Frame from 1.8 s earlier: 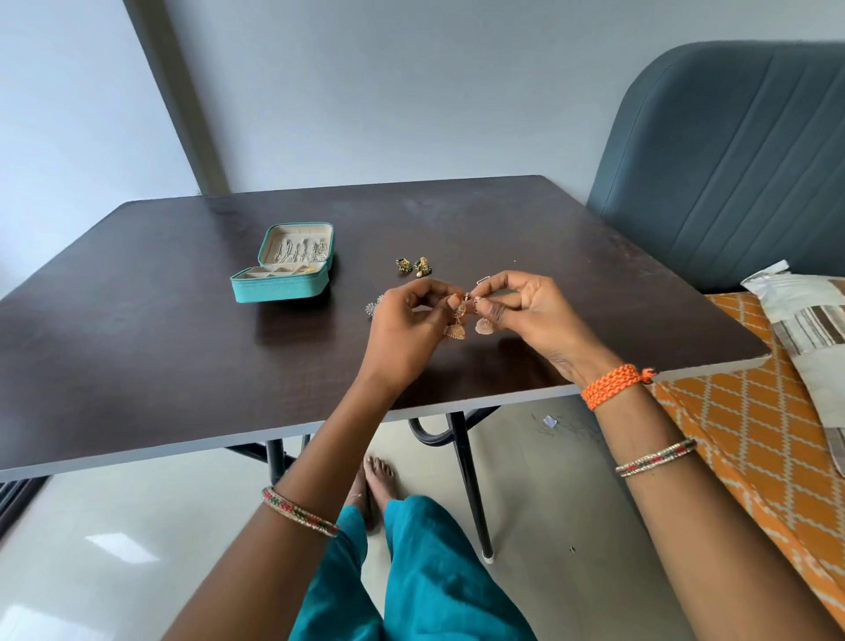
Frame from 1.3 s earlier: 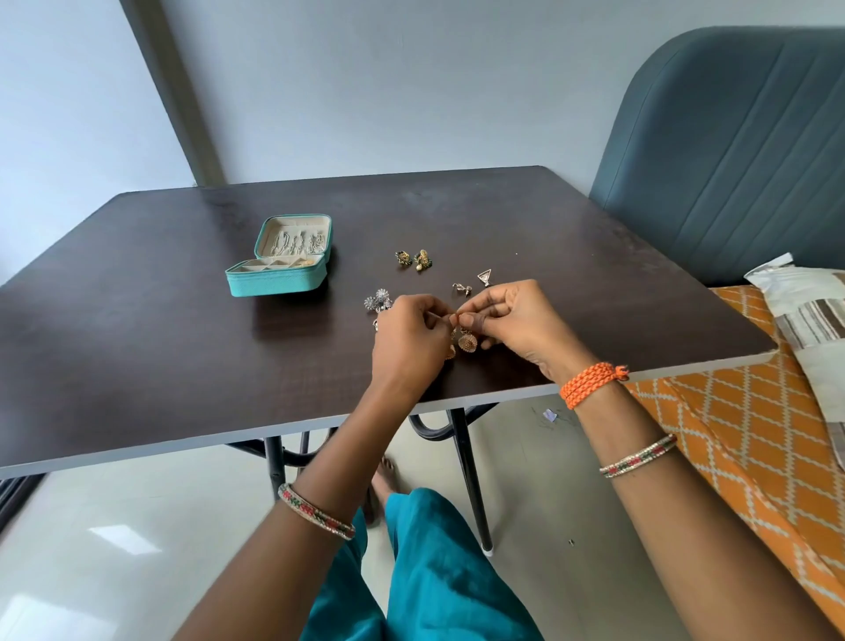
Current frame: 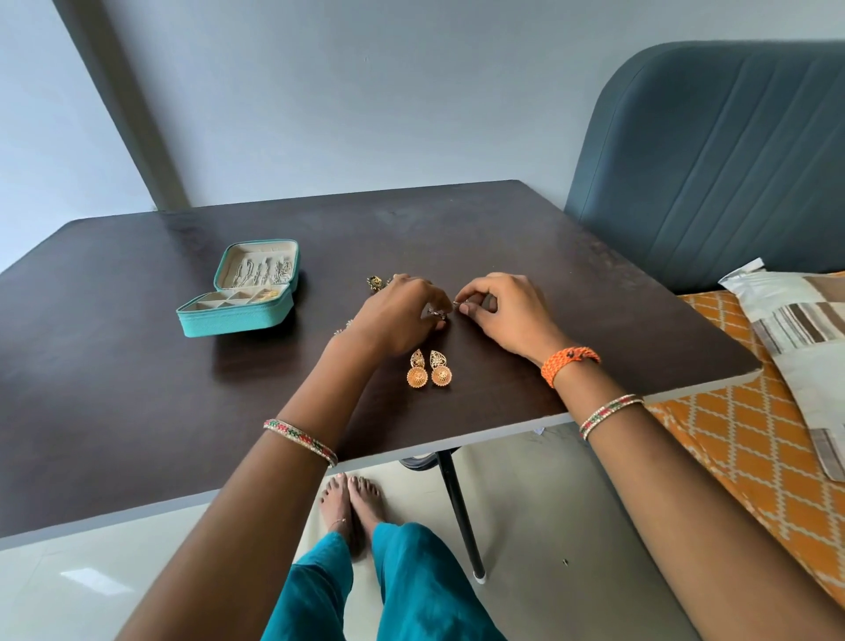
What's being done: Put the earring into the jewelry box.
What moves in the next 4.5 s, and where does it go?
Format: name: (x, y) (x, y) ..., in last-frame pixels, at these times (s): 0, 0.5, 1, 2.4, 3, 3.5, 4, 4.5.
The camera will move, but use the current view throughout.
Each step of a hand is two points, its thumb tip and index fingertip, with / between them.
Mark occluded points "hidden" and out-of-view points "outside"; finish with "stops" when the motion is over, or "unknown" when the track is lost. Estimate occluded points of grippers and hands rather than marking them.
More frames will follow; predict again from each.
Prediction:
triangle earring: (433, 312) hidden hidden (431, 322) (431, 322) (431, 322) (429, 313) (415, 319)
triangle earring: hidden (471, 300) (462, 306) (460, 319) (460, 319) (455, 319) (454, 307) (438, 294)
left hand: (438, 317)/(452, 307) (440, 312)/(443, 313) (432, 309)/(431, 309) (431, 277)/(424, 294) (326, 296)/(338, 306) (423, 285)/(415, 285) (437, 322)/(431, 309) (410, 302)/(417, 291)
right hand: (460, 305)/(456, 298) (482, 298)/(469, 281) (478, 306)/(455, 297) (472, 297)/(457, 288) (471, 299)/(459, 294) (454, 309)/(458, 315) (457, 312)/(457, 312) (443, 302)/(427, 282)

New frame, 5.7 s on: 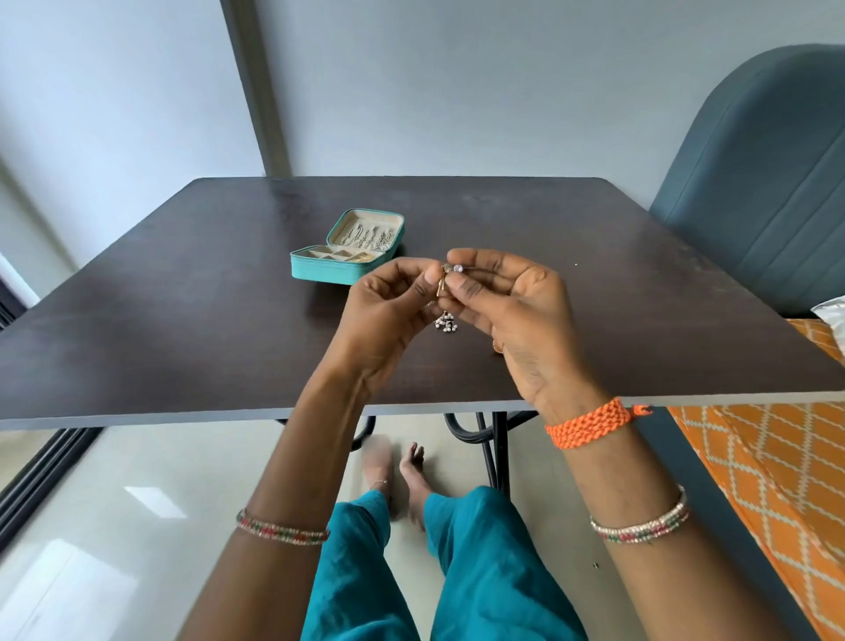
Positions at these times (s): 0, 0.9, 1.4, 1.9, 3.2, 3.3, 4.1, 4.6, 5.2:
triangle earring: (441, 286) (456, 234) (442, 253) (433, 295) (442, 306) (446, 311) hidden hidden (419, 338)
triangle earring: (457, 270) (486, 232) (455, 391) hidden hidden hidden hidden hidden hidden
left hand: (436, 274)/(447, 271) (462, 230)/(478, 216) (448, 242)/(452, 239) (441, 295)/(440, 291) (434, 285)/(451, 285) (439, 285)/(455, 286) (433, 308)/(440, 306) (419, 308)/(431, 301) (432, 288)/(426, 292)
right hand: (450, 273)/(446, 257) (501, 227)/(481, 206) (462, 250)/(458, 243) (433, 303)/(433, 288) (449, 295)/(453, 285) (451, 294)/(460, 287) (502, 305)/(491, 298) (483, 290)/(472, 290) (437, 290)/(439, 291)

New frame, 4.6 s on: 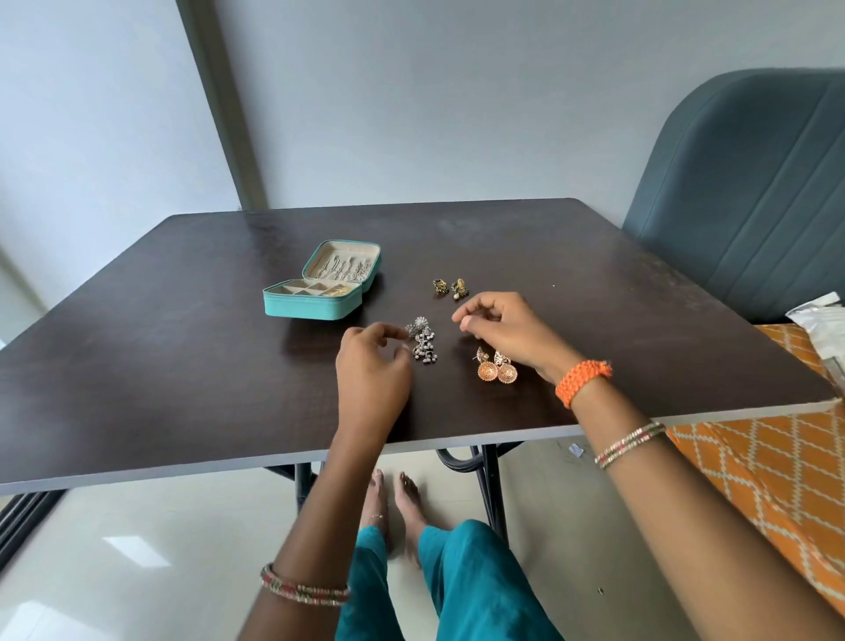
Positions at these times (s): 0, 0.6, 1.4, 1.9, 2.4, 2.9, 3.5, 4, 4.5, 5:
silver dangling earring: (417, 345) (419, 347) (406, 310) (399, 252) (382, 262) (347, 272) (276, 248) (305, 271) (318, 260) (322, 285)
silver dangling earring: (425, 340) (424, 338) (422, 286) (393, 234) (386, 236) (327, 232) (296, 227) (318, 267) (324, 266) (326, 267)
left hand: (396, 340)/(408, 333) (410, 318)/(403, 322) (404, 291)/(404, 292) (385, 214)/(393, 211) (382, 216)/(400, 214) (349, 213)/(363, 214) (275, 224)/(282, 222) (302, 256)/(307, 256) (313, 252)/(320, 248) (326, 264)/(329, 262)
right hand: (461, 317)/(451, 318) (415, 319)/(417, 320) (424, 261)/(421, 260) (416, 217)/(405, 202) (414, 221)/(407, 207) (379, 219)/(369, 207) (327, 221)/(319, 216) (340, 269)/(333, 265) stops

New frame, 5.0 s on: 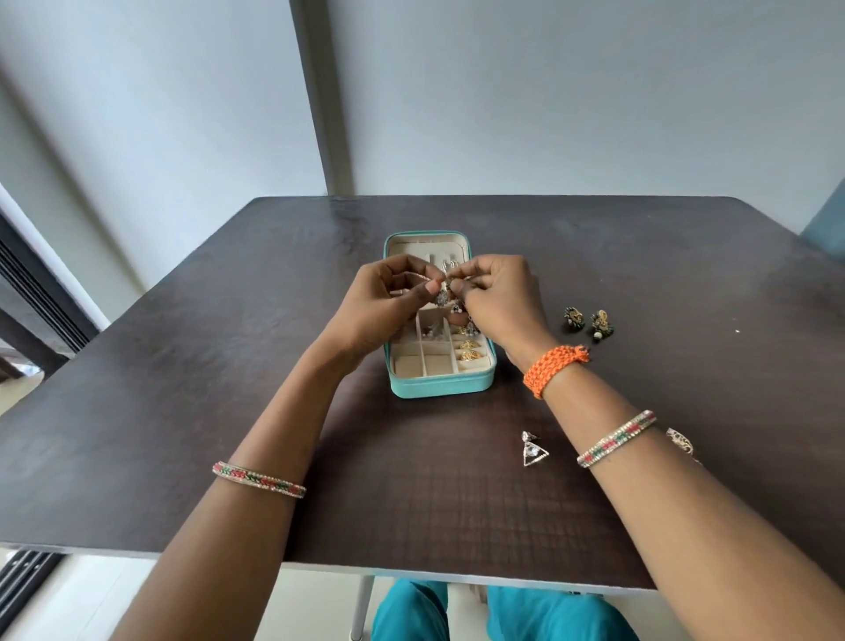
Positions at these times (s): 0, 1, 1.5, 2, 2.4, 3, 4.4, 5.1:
silver dangling earring: (461, 312) (447, 300) (432, 316) (430, 323) (432, 325) (432, 330) (431, 335) (432, 324)
left hand: (438, 286)/(441, 283) (361, 241)/(364, 277) (401, 276)/(388, 301) (393, 289)/(391, 293) (396, 289)/(391, 292) (396, 290)/(391, 293) (393, 289)/(389, 292) (392, 288)/(386, 272)
right hand: (457, 285)/(449, 280) (453, 275)/(442, 272) (435, 288)/(426, 284) (428, 297)/(426, 290) (431, 301)/(427, 297) (422, 310)/(420, 310) (440, 309)/(434, 320) (448, 293)/(429, 305)

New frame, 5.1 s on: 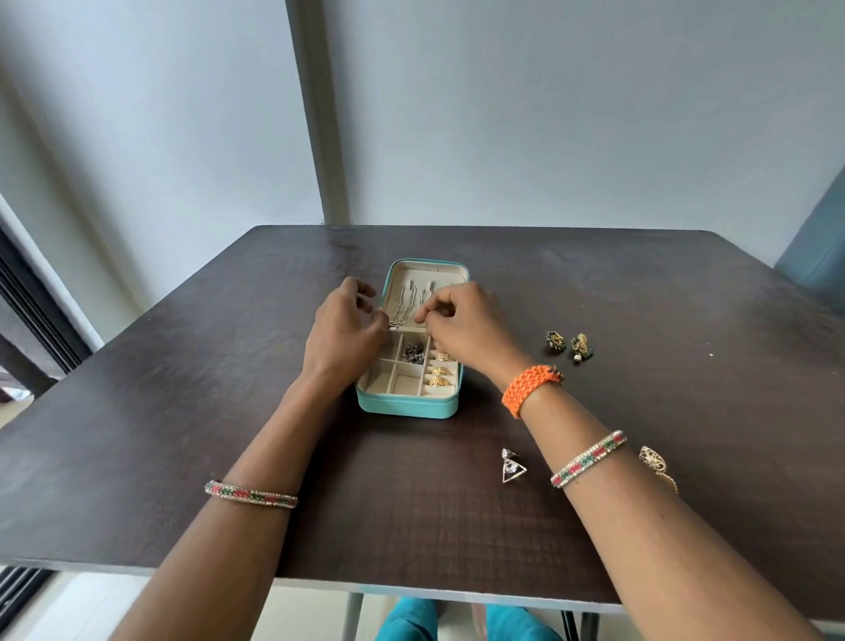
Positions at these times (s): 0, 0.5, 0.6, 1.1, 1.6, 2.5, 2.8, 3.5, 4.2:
gold and green bell earring: (554, 342) (554, 342) (554, 342) (556, 328) (558, 313) (566, 308) (565, 309) (572, 321) (577, 317)
gold and green bell earring: (581, 348) (581, 348) (581, 348) (580, 345) (583, 323) (583, 312) (583, 315) (587, 324) (591, 320)
left hand: (380, 309)/(375, 294) (476, 297)/(473, 298) (512, 297)/(509, 298) (556, 323)/(544, 325) (563, 310)/(553, 321) (570, 313)/(571, 314) (568, 309)/(569, 319) (565, 313)/(569, 320) (571, 308)/(564, 316)
right hand: (433, 314)/(415, 326) (565, 306)/(553, 310) (597, 320)/(587, 323) (570, 342)/(582, 342) (582, 321)/(588, 325) (582, 309)/(582, 298) (582, 308)/(576, 296) (582, 310)/(576, 304) (586, 308)/(585, 301)

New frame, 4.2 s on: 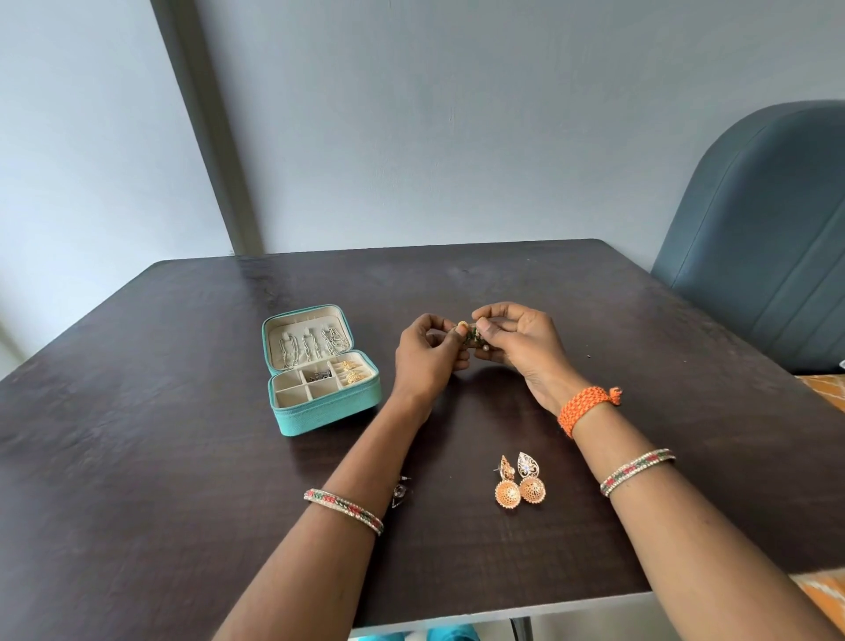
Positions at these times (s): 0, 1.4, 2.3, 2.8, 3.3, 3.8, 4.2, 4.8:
gold and green bell earring: (467, 334) (474, 320) (481, 316) (480, 316) (483, 319) (296, 341) (302, 405) (297, 427)
gold and green bell earring: (478, 337) (488, 318) (493, 313) (496, 313) (495, 313) (353, 345) (322, 399) (332, 384)
left hand: (463, 326)/(457, 334) (466, 317)/(472, 315) (477, 315)/(479, 313) (475, 318)/(477, 310) (476, 315)/(476, 312) (296, 328)/(292, 325) (298, 381)/(294, 379) (292, 403)/(294, 409)
right hand: (476, 325)/(473, 319) (503, 332)/(480, 304) (499, 320)/(486, 296) (507, 320)/(488, 297) (499, 303)/(491, 292) (355, 338)/(343, 328) (324, 378)/(309, 379) (342, 372)/(335, 368)

